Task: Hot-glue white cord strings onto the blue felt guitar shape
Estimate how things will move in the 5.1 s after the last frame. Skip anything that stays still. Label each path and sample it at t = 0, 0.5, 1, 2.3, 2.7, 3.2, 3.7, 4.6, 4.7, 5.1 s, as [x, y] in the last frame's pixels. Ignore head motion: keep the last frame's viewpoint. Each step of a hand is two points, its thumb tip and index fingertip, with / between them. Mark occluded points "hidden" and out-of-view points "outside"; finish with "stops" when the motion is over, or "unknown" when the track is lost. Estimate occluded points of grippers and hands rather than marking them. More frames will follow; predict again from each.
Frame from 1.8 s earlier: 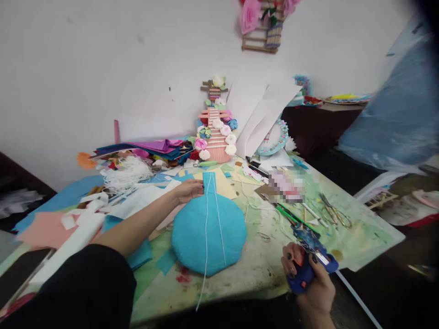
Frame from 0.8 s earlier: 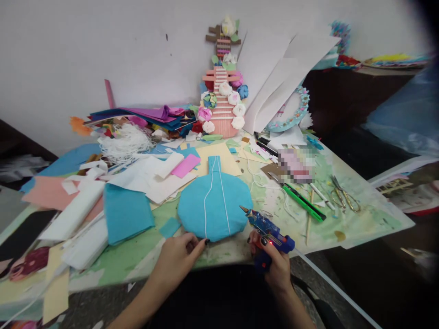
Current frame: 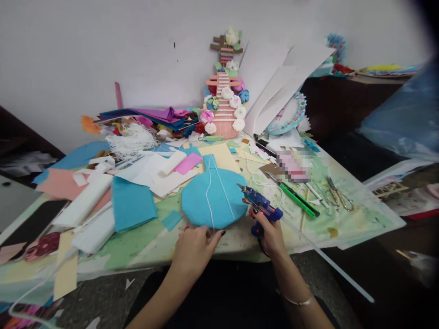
blue hot glue gun: [261, 205] [253, 201] [254, 199] [252, 200] [252, 201] [253, 201] [256, 217] [246, 209] [247, 212] [254, 214]
white cord string: [207, 195] [209, 186] [212, 186] [222, 188] stops
left hand: [219, 231]/[210, 242] [213, 215]/[204, 219] [214, 218]/[215, 224] [224, 224]/[225, 223] [225, 221]/[228, 222] [225, 220]/[228, 222] [224, 220]/[226, 222] stops
right hand: [252, 210]/[251, 206] [248, 206]/[247, 205] [250, 205]/[248, 205] [248, 206]/[247, 207] [248, 207]/[247, 207] [249, 207]/[247, 208] [249, 225]/[244, 223] [241, 217]/[238, 212] [242, 219]/[239, 217] [248, 222]/[245, 216]

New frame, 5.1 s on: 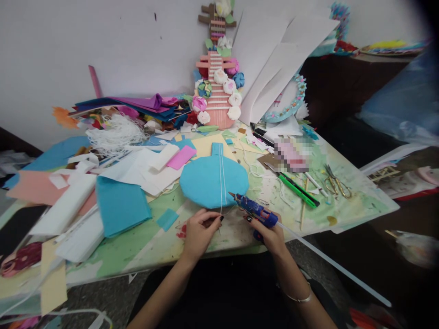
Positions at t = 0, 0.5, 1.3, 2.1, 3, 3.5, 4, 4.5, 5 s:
blue hot glue gun: [254, 209] [253, 216] [249, 217] [250, 218] [251, 223] [250, 224] [256, 227] [257, 207] [248, 197]
right hand: [249, 218]/[245, 212] [247, 226]/[249, 225] [245, 226]/[253, 233] [245, 226]/[253, 234] [244, 232]/[250, 238] [244, 232]/[253, 238] [249, 233]/[258, 240] [252, 218]/[247, 213] [244, 207]/[239, 200]

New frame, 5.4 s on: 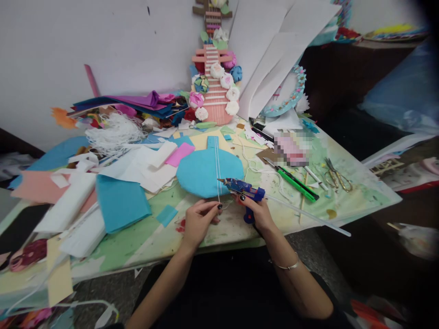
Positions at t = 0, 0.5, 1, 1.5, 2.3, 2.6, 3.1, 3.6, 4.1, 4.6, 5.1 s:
blue felt guitar shape: [211, 172] [211, 172] [210, 172] [211, 173] [210, 171] [208, 168] [204, 159] [212, 145] [217, 156] [213, 162] [212, 159]
blue hot glue gun: [244, 189] [245, 190] [246, 189] [248, 190] [247, 190] [251, 185] [249, 153] [253, 146] [248, 154] [255, 172] [246, 184]
left hand: [220, 206]/[221, 205] [219, 206]/[220, 204] [218, 203]/[218, 201] [219, 202]/[218, 201] [213, 201]/[214, 202] [209, 198]/[210, 204] [201, 191]/[206, 191] [201, 172]/[206, 172] [208, 170]/[210, 172] [217, 174]/[219, 176] [217, 170]/[218, 173]
right hand: [239, 198]/[236, 195] [241, 196]/[237, 194] [243, 197]/[240, 196] [244, 197]/[242, 197] [245, 197]/[242, 200] [251, 190]/[243, 192] [251, 152]/[243, 159] [264, 140]/[244, 152] [256, 152]/[241, 159] [250, 174]/[247, 175] [242, 189]/[244, 200]

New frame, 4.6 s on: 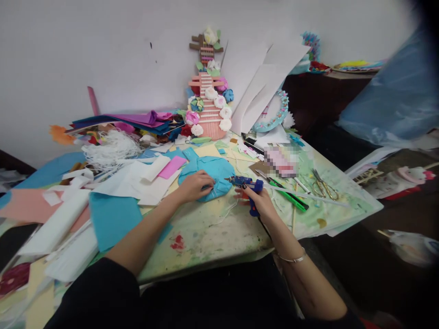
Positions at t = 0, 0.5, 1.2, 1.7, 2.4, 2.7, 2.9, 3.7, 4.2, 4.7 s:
blue hot glue gun: [247, 185] [239, 197] [234, 194] [232, 191] [236, 194] [237, 194] [237, 194] [232, 182] [230, 179] [229, 178]
left hand: [212, 187]/[213, 189] [211, 183]/[213, 186] [211, 182]/[211, 186] [211, 182]/[212, 185] [209, 180]/[211, 183] [211, 182]/[210, 184] [211, 182]/[210, 184] [207, 177]/[207, 178] [208, 175]/[208, 178] [207, 173]/[208, 176]
right hand: [242, 186]/[239, 188] [236, 201]/[238, 212] [231, 199]/[233, 208] [228, 196]/[231, 205] [232, 198]/[236, 209] [232, 198]/[236, 210] [232, 197]/[236, 209] [228, 185]/[231, 196] [226, 182]/[229, 194] [225, 181]/[228, 193]

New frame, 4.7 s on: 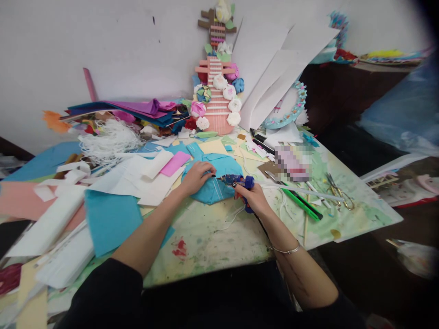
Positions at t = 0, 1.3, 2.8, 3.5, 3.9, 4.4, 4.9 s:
blue hot glue gun: [238, 181] [237, 184] [257, 200] [264, 201] [267, 197] [266, 199] [246, 204]
right hand: [234, 184]/[236, 197] [233, 189]/[239, 200] [255, 201]/[249, 213] [261, 205]/[256, 211] [261, 211]/[257, 208] [260, 210]/[256, 210] [239, 213]/[239, 219]

